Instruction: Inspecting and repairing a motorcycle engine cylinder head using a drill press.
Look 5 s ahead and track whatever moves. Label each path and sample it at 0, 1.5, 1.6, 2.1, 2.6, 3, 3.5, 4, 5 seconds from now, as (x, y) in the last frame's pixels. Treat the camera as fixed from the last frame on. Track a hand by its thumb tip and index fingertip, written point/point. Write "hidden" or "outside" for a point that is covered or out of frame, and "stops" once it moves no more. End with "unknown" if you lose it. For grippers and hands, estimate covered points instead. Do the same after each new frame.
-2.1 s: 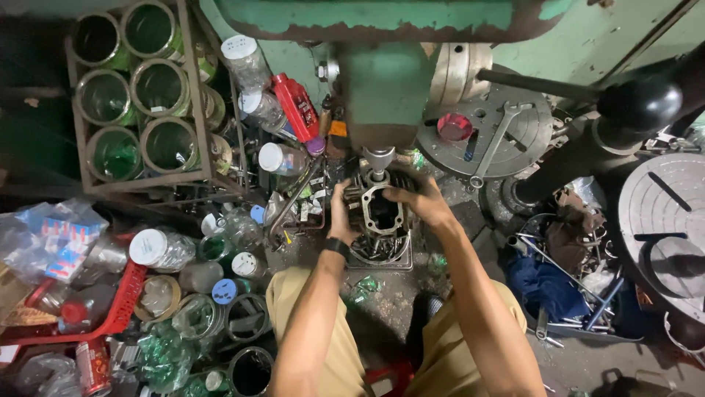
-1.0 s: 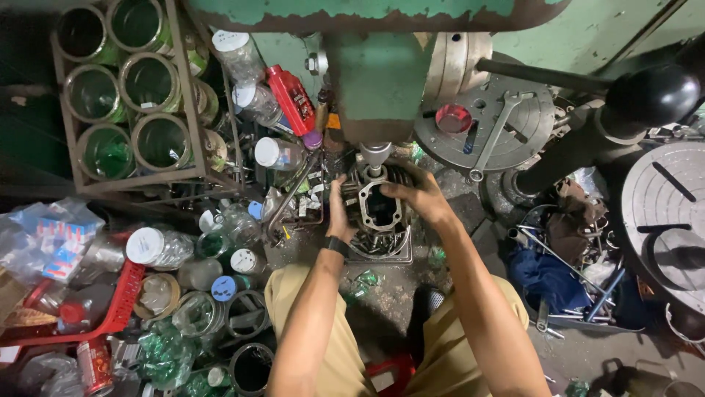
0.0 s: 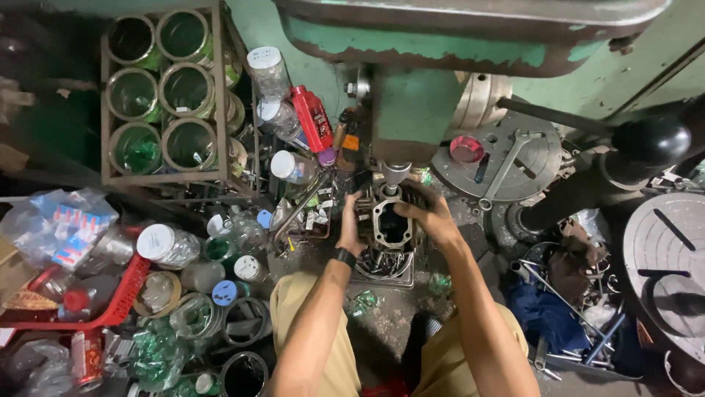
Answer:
left hand: (355, 192)/(377, 196) (355, 193)/(377, 195) (358, 193)/(378, 196) (353, 193)/(374, 194) (355, 197)/(373, 201) (353, 196)/(368, 199) (354, 197)/(371, 202) (323, 102)/(314, 81) (346, 185)/(350, 181)
right hand: (397, 210)/(402, 183) (396, 208)/(404, 186) (396, 208)/(402, 187) (395, 211)/(403, 186) (397, 214)/(403, 187) (397, 214)/(402, 187) (398, 214)/(401, 187) (394, 210)/(397, 184) (384, 204)/(389, 176)

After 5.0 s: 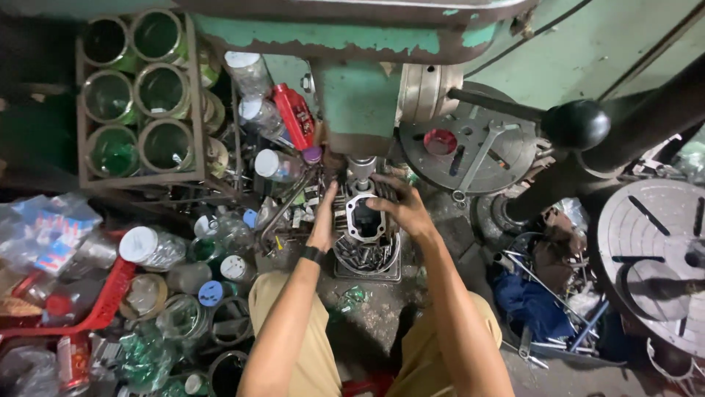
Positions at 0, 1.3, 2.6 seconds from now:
large steel combination wrench: (478, 160) (481, 187) (388, 220)
left hand: (333, 185)/(338, 182) (334, 192)/(349, 192) (335, 196)/(349, 193)
right hand: (368, 204)/(374, 176) (456, 227)/(451, 218) (418, 239)/(413, 251)

